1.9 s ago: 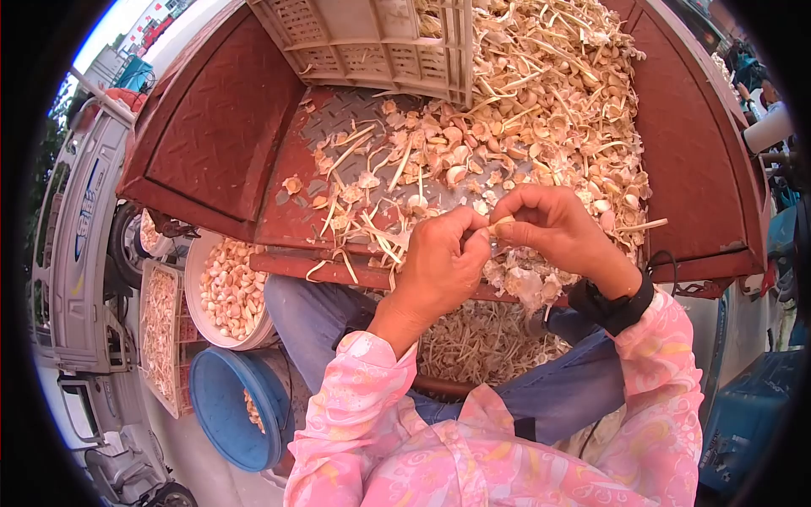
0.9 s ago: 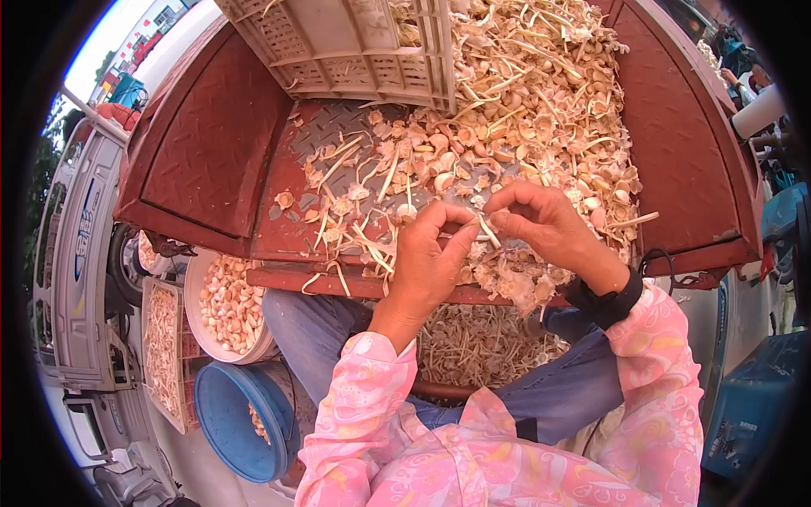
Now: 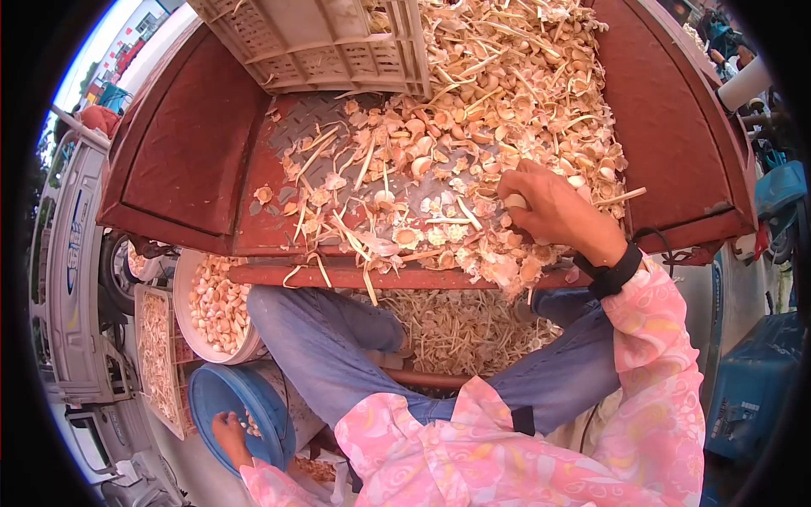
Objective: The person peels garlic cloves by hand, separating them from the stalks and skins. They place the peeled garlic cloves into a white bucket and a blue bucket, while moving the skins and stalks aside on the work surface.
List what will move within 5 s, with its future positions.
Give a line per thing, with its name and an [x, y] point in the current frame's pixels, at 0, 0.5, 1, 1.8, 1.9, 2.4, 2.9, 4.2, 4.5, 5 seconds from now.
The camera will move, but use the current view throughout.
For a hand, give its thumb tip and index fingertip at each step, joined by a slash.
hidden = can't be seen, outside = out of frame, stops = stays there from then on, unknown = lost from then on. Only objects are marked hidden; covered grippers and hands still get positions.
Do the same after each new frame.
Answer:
plump garlic clove: [514, 202] [426, 254] [231, 357] hidden hidden hidden hidden hidden hidden hidden
pale garlic clove: hidden hidden hidden [418, 209] [415, 206] [322, 247] hidden hidden hidden hidden
small garlic clove: hidden hidden hidden hidden hidden hidden hidden hidden [409, 153] [379, 218]
left hand: [218, 407]/[218, 407] [433, 265]/[426, 222] [225, 355]/[227, 344] [423, 226]/[423, 201] [417, 227]/[420, 206] [320, 256]/[324, 238] [388, 223]/[396, 209] [191, 292]/[197, 286] [215, 291]/[229, 274] [354, 234]/[375, 218]
right hand: [520, 208]/[516, 195] [425, 252]/[435, 244] [445, 198]/[456, 199] [412, 212]/[430, 211] [411, 208]/[426, 213] [422, 142]/[410, 130] [432, 184]/[423, 166] [401, 155]/[392, 145] [406, 157]/[403, 148] [386, 212]/[384, 207]

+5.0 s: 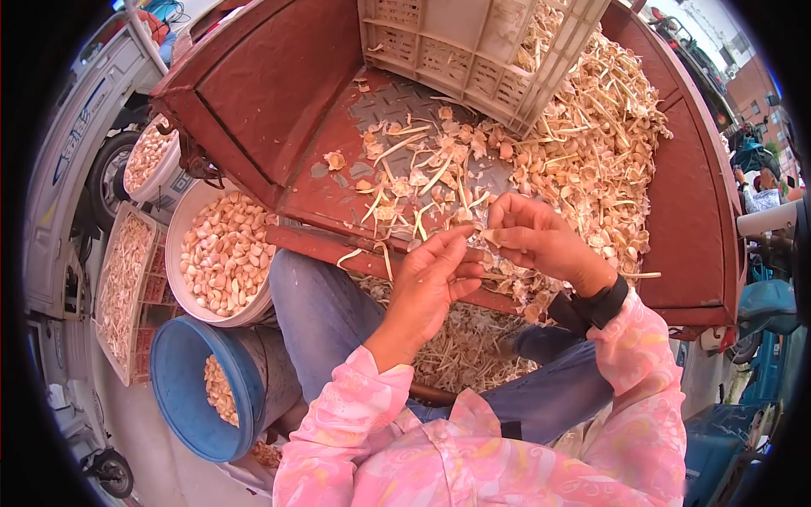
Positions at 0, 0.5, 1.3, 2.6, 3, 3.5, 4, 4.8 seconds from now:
small garlic clove: [488, 236] [482, 262] [479, 308] hidden hidden hidden hidden hidden
left hand: [457, 241]/[471, 232] [468, 262]/[472, 256] [479, 277]/[495, 274] [487, 266]/[492, 250] [380, 235]/[387, 216] [479, 199]/[478, 182] [452, 203]/[446, 191] [340, 277]/[360, 240]
right hand: [498, 234]/[496, 228] [495, 277]/[492, 265] [538, 223]/[518, 240] [491, 269]/[494, 261] [542, 225]/[540, 217] [503, 198]/[499, 188] [522, 209]/[512, 211] [469, 223]/[462, 210]

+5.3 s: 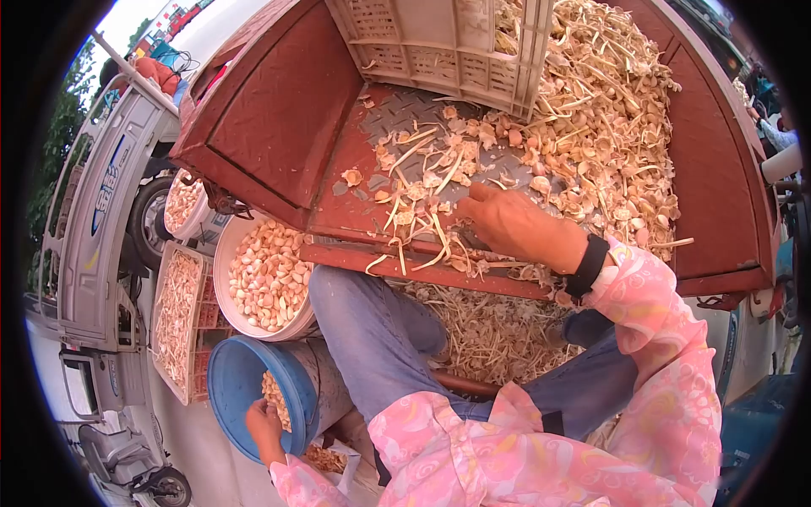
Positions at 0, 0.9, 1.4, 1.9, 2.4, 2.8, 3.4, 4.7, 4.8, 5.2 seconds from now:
pale garlic clove: hidden [498, 241] [504, 237] [470, 235] [425, 233] hidden hidden [506, 242] [503, 242] hidden
left hand: [265, 403]/[258, 396] [492, 243]/[501, 236] [502, 238]/[505, 232] [269, 254]/[281, 244] [408, 234]/[428, 215] [601, 486]/[644, 457] outside [489, 224]/[509, 233] [482, 226]/[505, 235] [265, 266]/[259, 256]
right hand: [480, 222]/[471, 214] [510, 241]/[507, 234] [513, 234]/[509, 233] [553, 208]/[555, 204] [562, 211]/[545, 195] [566, 218]/[554, 198] [562, 223]/[550, 204] [559, 202]/[542, 214] [559, 202]/[540, 212] [545, 227]/[542, 234]

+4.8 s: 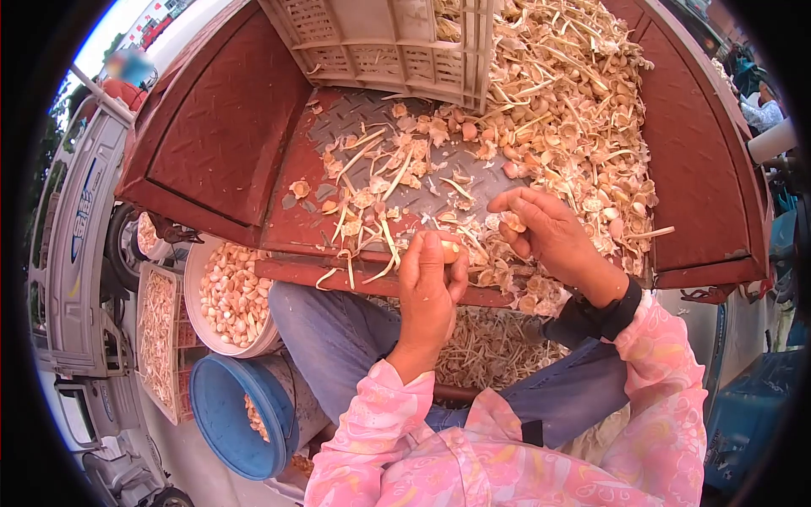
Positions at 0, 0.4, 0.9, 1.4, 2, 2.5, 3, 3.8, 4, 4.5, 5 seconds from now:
pink garlic clove: [512, 169] [512, 169] [512, 169] [512, 169] [512, 169] [512, 169] [512, 169] [493, 187] [489, 192] [538, 282] hidden
yellowish garlic clove: hidden hidden hidden hidden hidden hidden hidden hidden hidden [504, 154] [524, 175]
left hand: [424, 234]/[452, 242] [223, 287]/[217, 277] [501, 270]/[496, 229] [513, 254]/[513, 235] [522, 241]/[516, 215] [519, 222]/[532, 231] [516, 220]/[515, 218] [473, 209]/[489, 220] [470, 208]/[487, 212] [518, 274]/[551, 273] outside
right hand: [513, 200]/[492, 212] [500, 228]/[499, 235] [534, 196]/[522, 181] [579, 183]/[574, 176] [592, 186]/[589, 179] [568, 241]/[566, 222] [566, 212]/[557, 194] [500, 182]/[500, 171] [490, 201]/[490, 193] [513, 154]/[511, 147] [526, 175]/[520, 172]

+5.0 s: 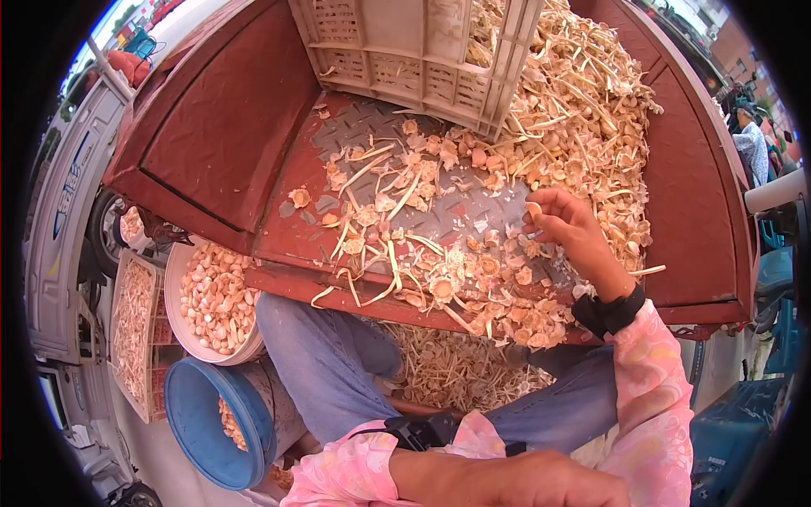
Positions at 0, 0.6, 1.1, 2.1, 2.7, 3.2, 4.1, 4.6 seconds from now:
yellowish garlic clove: [533, 210] [547, 238] [588, 445] [276, 411] [477, 313] hidden hidden hidden
left hand: outside [529, 308]/[551, 319] [582, 427]/[602, 421] [255, 416]/[284, 392] [470, 297]/[487, 297] [217, 335]/[226, 332] [460, 269]/[451, 220] [485, 309]/[492, 262]
right hand: [536, 211]/[529, 207] [554, 246]/[553, 226] [506, 241]/[502, 224] [516, 266]/[516, 258] [488, 319]/[486, 311] [505, 305]/[504, 292] [524, 183]/[530, 156] [512, 324]/[504, 281]

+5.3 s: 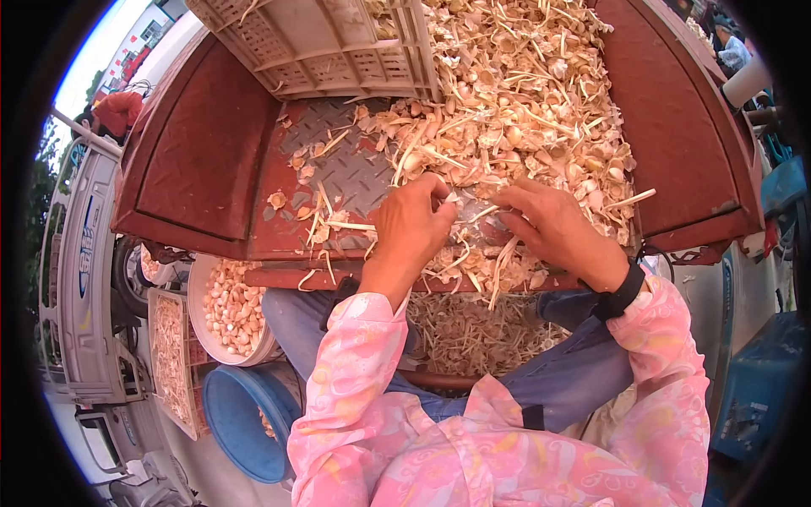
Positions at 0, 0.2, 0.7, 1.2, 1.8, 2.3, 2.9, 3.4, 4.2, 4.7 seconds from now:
garlic piece with papery skin: [451, 199] [463, 212] [454, 239] hidden hidden hidden hidden hidden hidden hidden
left hand: [448, 206]/[445, 199] [468, 214]/[463, 206] [446, 240]/[449, 227] [425, 241]/[452, 244] [429, 271]/[421, 284] [384, 241]/[410, 233] [181, 314]/[185, 306] [195, 315]/[196, 307] [239, 283]/[237, 280] [235, 350]/[236, 341]
right hand: [505, 220]/[504, 203] [478, 233]/[473, 209] [465, 254]/[481, 241] [483, 210]/[501, 213] [442, 202]/[433, 186] [412, 255]/[399, 232] [484, 187]/[473, 167] [477, 198]/[467, 182] [476, 206]/[462, 194] [474, 207]/[472, 195]

